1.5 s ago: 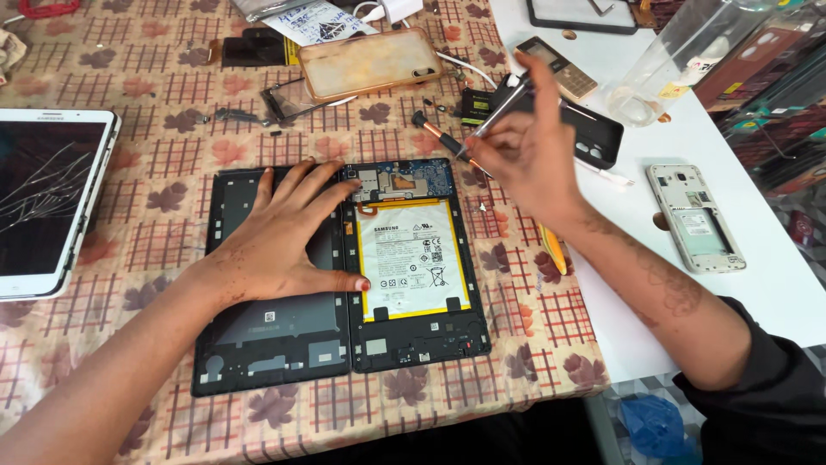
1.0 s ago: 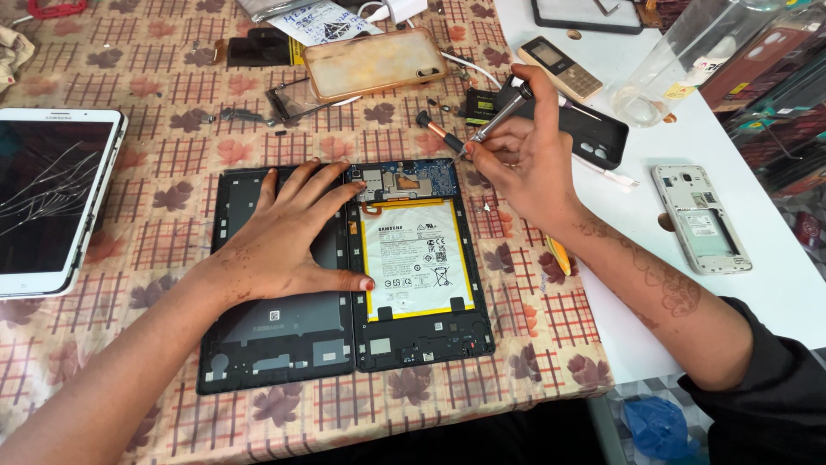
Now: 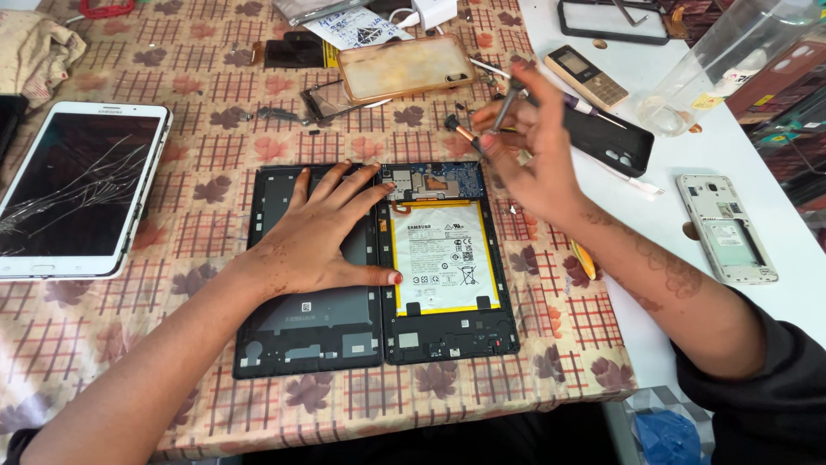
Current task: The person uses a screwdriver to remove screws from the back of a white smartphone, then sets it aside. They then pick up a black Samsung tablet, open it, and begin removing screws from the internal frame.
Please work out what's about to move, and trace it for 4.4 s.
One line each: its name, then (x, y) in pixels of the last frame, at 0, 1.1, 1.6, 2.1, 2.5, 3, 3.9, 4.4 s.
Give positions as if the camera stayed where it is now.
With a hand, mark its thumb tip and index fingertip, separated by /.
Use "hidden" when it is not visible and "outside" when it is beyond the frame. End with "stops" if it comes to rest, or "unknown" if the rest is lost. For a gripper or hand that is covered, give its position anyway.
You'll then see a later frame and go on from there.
silver precision screwdriver with black cap: (502, 114) (497, 113) (494, 115) (503, 113) (502, 113) (507, 118) (447, 182) (489, 136)
left hand: (396, 288)/(388, 185) (396, 287)/(388, 188) (396, 286)/(388, 190) (396, 283)/(368, 177) (393, 280)/(361, 179) (393, 281)/(363, 181) (400, 254)/(396, 247) (341, 203)/(342, 192)
right hand: (490, 136)/(520, 77) (487, 138)/(525, 65) (478, 139)/(511, 69) (490, 132)/(535, 70) (490, 130)/(527, 65) (504, 136)/(531, 74) (440, 203)/(479, 136) (483, 146)/(515, 91)

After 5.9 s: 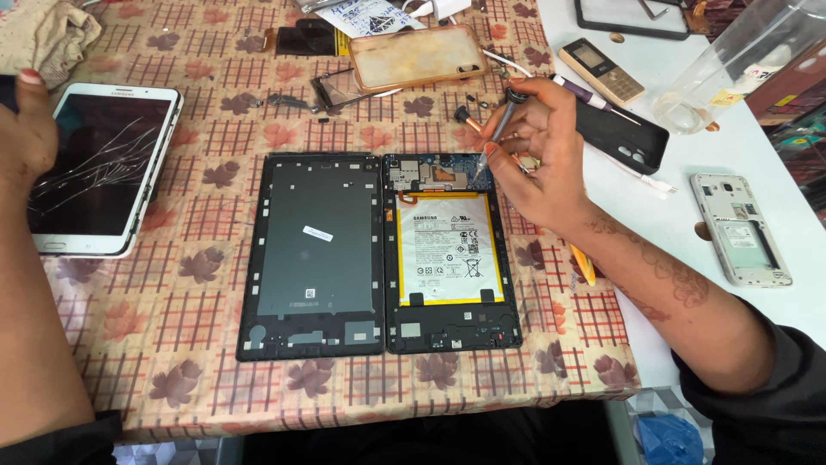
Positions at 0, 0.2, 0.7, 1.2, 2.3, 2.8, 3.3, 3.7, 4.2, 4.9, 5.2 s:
silver precision screwdriver with black cap: (497, 132) (495, 135) (493, 134) (490, 134) (488, 134) (488, 135) (487, 135) (486, 134) (490, 137) (454, 155) (472, 138)
left hand: (30, 75)/(27, 99) (37, 72)/(35, 98) (33, 48)/(39, 80) (52, 72)/(34, 97) (395, 299)/(410, 191) (372, 280)/(373, 166) (363, 260)/(341, 176) (361, 264)/(346, 198) (375, 234)/(367, 206) (413, 241)/(414, 216) (368, 200)/(369, 194)
right hand: (493, 145)/(520, 88) (492, 148)/(519, 89) (490, 148)/(512, 87) (480, 150)/(500, 90) (486, 153)/(515, 77) (483, 158)/(510, 85) (477, 159)/(501, 88) (479, 160)/(507, 82) (493, 154)/(508, 79) (447, 175)/(487, 95) (463, 157)/(510, 84)

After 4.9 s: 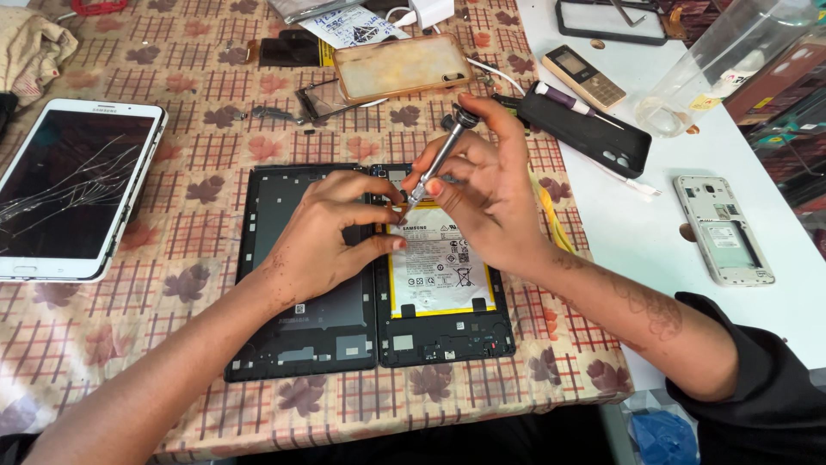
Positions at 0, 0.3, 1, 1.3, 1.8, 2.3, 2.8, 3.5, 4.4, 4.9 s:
silver precision screwdriver with black cap: (436, 164) (453, 147) (454, 147) (455, 149) (447, 156) (453, 148) stops
left hand: (399, 251)/(399, 225) (354, 210)/(354, 204) (326, 211)/(335, 208) (326, 213)/(339, 206) (327, 213)/(338, 200) (363, 274)/(364, 173) (363, 285)/(371, 183) (368, 287)/(369, 175) (365, 285)/(385, 209) (369, 285)/(384, 211)
right hand: (430, 184)/(467, 105) (446, 165)/(489, 93) (447, 167)/(468, 96) (447, 169)/(466, 99) (444, 175)/(454, 116) (446, 166)/(471, 94) (445, 168)/(471, 98) (444, 170)/(473, 95) (449, 165)/(465, 104) (451, 165)/(477, 99)

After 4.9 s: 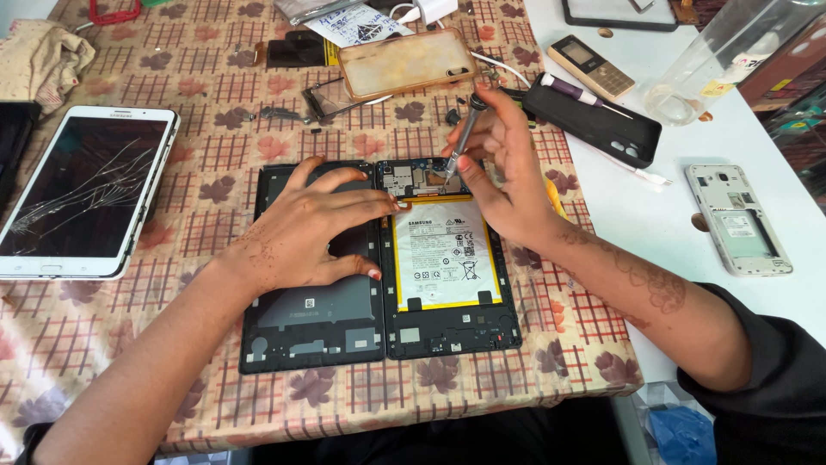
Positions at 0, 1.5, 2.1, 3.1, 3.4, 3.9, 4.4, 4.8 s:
silver precision screwdriver with black cap: (461, 142) (451, 147) (451, 147) (394, 152) (414, 135) (446, 116) stops
left hand: (377, 281)/(391, 208) (373, 283)/(388, 222) (372, 281)/(390, 220) (385, 213)/(381, 207) (369, 197)/(368, 184) (331, 198)/(329, 183) (329, 197)/(330, 180) (342, 205)/(349, 189)
right hand: (456, 161)/(481, 93) (450, 165)/(464, 96) (444, 171)/(456, 107) (393, 179)/(408, 96) (416, 150)/(451, 67) (448, 133)/(474, 64) (443, 132)/(468, 67) (436, 133)/(461, 67)

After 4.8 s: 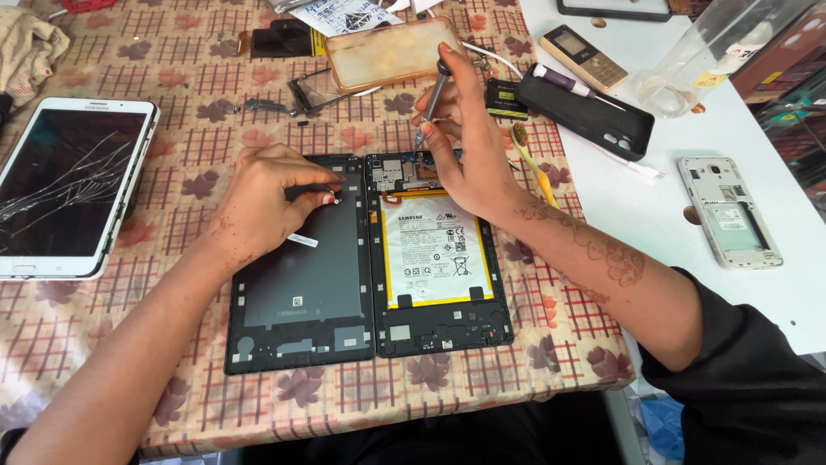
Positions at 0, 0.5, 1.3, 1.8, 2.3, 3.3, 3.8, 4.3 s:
right hand: (426, 124)/(450, 55) (430, 124)/(437, 63) (417, 130)/(440, 59) (416, 132)/(435, 63) (413, 131)/(432, 63) (414, 127)/(434, 60) (409, 135)/(428, 65) (406, 142)/(425, 72)

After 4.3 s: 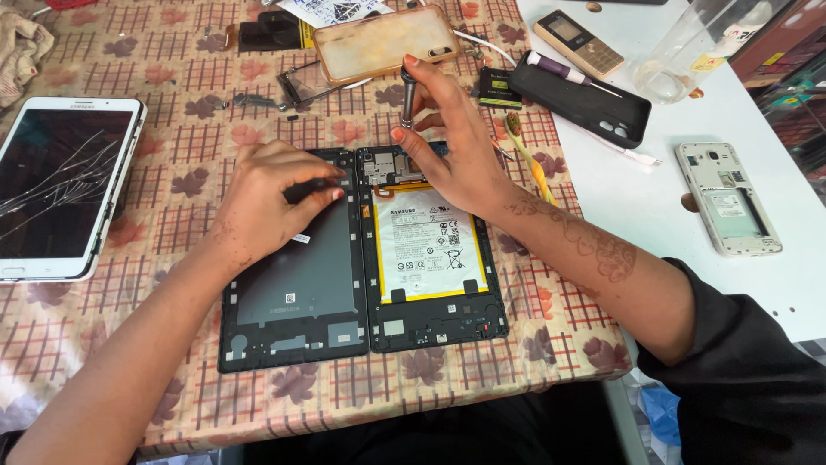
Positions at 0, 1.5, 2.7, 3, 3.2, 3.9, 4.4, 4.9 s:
silver precision screwdriver with black cap: (408, 107) (383, 143) (399, 125) (394, 133) (397, 125) (392, 141) (395, 134) (397, 134)
left hand: (332, 197)/(331, 179) (361, 213)/(354, 194) (313, 195)/(321, 186) (308, 194)/(320, 183) (304, 189)/(317, 179) (317, 188)/(323, 183) (304, 187)/(315, 186) (304, 189)/(319, 186)
right hand: (398, 135)/(413, 64) (387, 170)/(417, 88) (399, 153)/(406, 73) (393, 165)/(398, 98) (393, 150)/(404, 78) (391, 166)/(382, 94) (399, 155)/(397, 91) (393, 156)/(395, 87)

